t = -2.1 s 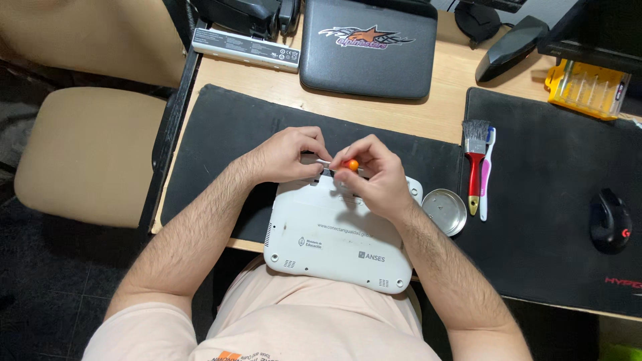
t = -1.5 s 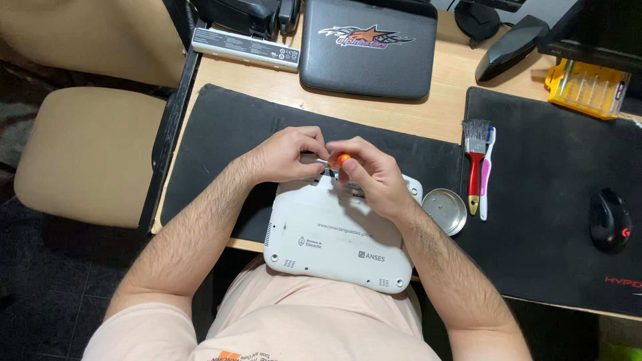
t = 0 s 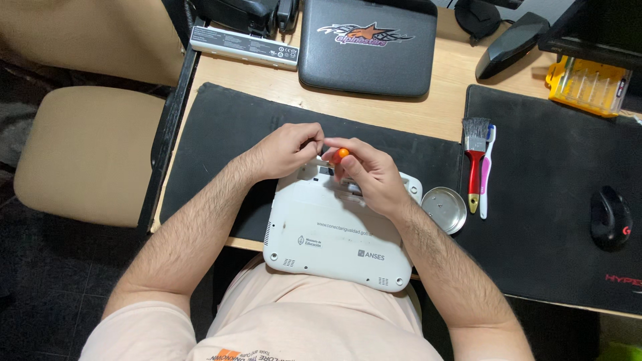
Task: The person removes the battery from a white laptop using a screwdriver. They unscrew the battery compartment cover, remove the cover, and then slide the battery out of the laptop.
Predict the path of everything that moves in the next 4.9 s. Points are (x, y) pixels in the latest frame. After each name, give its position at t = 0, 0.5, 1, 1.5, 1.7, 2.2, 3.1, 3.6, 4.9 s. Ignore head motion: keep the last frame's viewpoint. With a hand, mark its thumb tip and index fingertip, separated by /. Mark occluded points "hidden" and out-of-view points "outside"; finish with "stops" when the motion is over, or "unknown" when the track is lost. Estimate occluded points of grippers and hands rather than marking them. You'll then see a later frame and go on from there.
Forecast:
red and orange screwdriver: (339, 157) (364, 160) (469, 166) (463, 168) (462, 168) (352, 145) (312, 154) stops
left hand: (315, 145)/(316, 151) (309, 146)/(319, 152) (316, 147)/(323, 153) (303, 139)/(320, 150) (304, 146)/(318, 153) (299, 145)/(320, 155) (301, 146)/(310, 155) (310, 146)/(312, 154) (309, 146)/(311, 155)
right hand: (343, 156)/(328, 141) (385, 148)/(363, 140) (447, 178)/(443, 178) (449, 179)/(449, 186) (448, 179)/(448, 187) (338, 167)/(353, 110) (310, 161)/(311, 139) (306, 164)/(295, 149) (315, 148)/(300, 150)

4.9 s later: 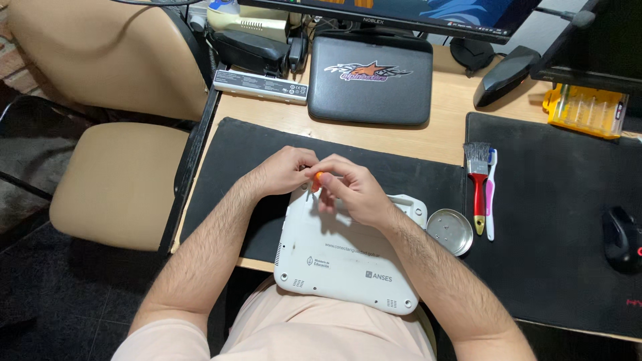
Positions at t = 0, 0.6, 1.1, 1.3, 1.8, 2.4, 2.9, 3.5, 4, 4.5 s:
red and orange screwdriver: (317, 182) (319, 183) (316, 184) (318, 190) (319, 177) (332, 172) (470, 198) (488, 215) (463, 265) (429, 280)
white laptop: (350, 250) (351, 250) (350, 249) (351, 249) (352, 247) (351, 249) (350, 245) (350, 244) (350, 232) (348, 224)
left hand: (317, 171)/(319, 180) (314, 172)/(319, 181) (313, 172)/(319, 181) (310, 170)/(317, 182) (316, 170)/(316, 181) (310, 171)/(319, 183) (306, 171)/(323, 183) (308, 172)/(322, 183) (335, 181)/(339, 176) (335, 171)/(335, 171)
right hand: (321, 173)/(308, 174) (317, 181)/(312, 175) (323, 174)/(305, 177) (314, 190)/(312, 182) (325, 172)/(307, 168) (332, 165)/(323, 161) (444, 207)/(460, 196) (467, 214)/(477, 215) (460, 263)/(452, 260) (415, 282)/(444, 277)

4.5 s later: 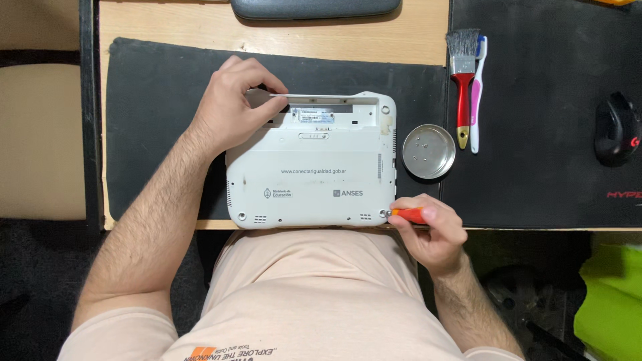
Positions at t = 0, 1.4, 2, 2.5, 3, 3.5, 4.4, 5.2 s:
red and orange screwdriver: (408, 215) (402, 220) (404, 226) (403, 222) (405, 225) (403, 224) (412, 220) (477, 177)
right hand: (392, 217)/(425, 211) (405, 226)/(404, 225) (414, 244)/(411, 227) (417, 226)/(393, 215) (425, 243)/(413, 212) (417, 233)/(400, 223) (426, 235)/(404, 204) (531, 188)/(492, 164)

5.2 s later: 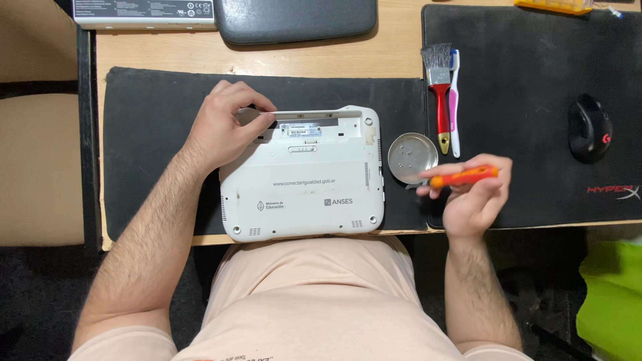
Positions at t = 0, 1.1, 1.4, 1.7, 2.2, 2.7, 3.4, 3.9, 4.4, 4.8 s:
red and orange screwdriver: (457, 178) (438, 204) (372, 219) (364, 223) (358, 225) (352, 228) (357, 231) (352, 234) (353, 239) (354, 231)
left hand: (269, 115)/(274, 110) (271, 110)/(274, 112) (268, 108)/(272, 109) (269, 109)/(273, 109) (269, 110)/(272, 110) (269, 109)/(272, 109) (263, 135)/(263, 136) (249, 172)/(249, 156) (248, 172)/(245, 159) (246, 171)/(244, 159)
right hand: (506, 185)/(472, 165) (426, 203)/(428, 194) (359, 230)/(391, 211) (349, 227)/(365, 224) (344, 231)/(357, 226) (354, 242)/(360, 230) (350, 250)/(358, 226) (355, 235)/(344, 234) (351, 258)/(352, 229) (351, 241)/(352, 228)

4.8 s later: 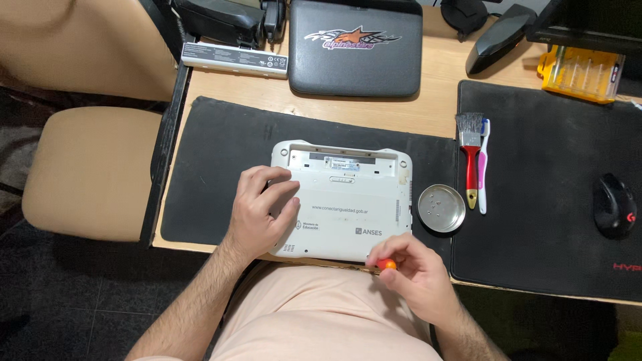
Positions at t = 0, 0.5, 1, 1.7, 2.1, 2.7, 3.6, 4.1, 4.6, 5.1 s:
red and orange screwdriver: (385, 264) (383, 258) (385, 264) (380, 266) (384, 260) (439, 232) (431, 224) (316, 248) (299, 254) (299, 257)
right hand: (382, 272)/(382, 261) (392, 254)/(366, 253) (378, 274)/(384, 260) (373, 273)/(372, 261) (365, 263)/(366, 254) (438, 235)/(421, 227) (407, 228)/(451, 204) (310, 254)/(316, 237) (295, 259)/(293, 254) (299, 273)/(289, 269)

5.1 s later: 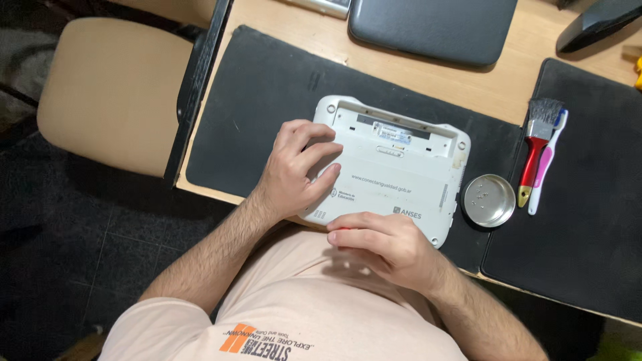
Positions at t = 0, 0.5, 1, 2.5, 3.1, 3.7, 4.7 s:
red and orange screwdriver: (341, 232) (350, 235) (344, 233) (340, 229) (337, 234) (338, 238) (387, 193)
right hand: (339, 248)/(328, 242) (337, 248)/(348, 231) (343, 233)/(327, 233) (346, 225)/(325, 224) (337, 235)/(320, 234) (323, 251)/(325, 234) (370, 202)/(369, 189)

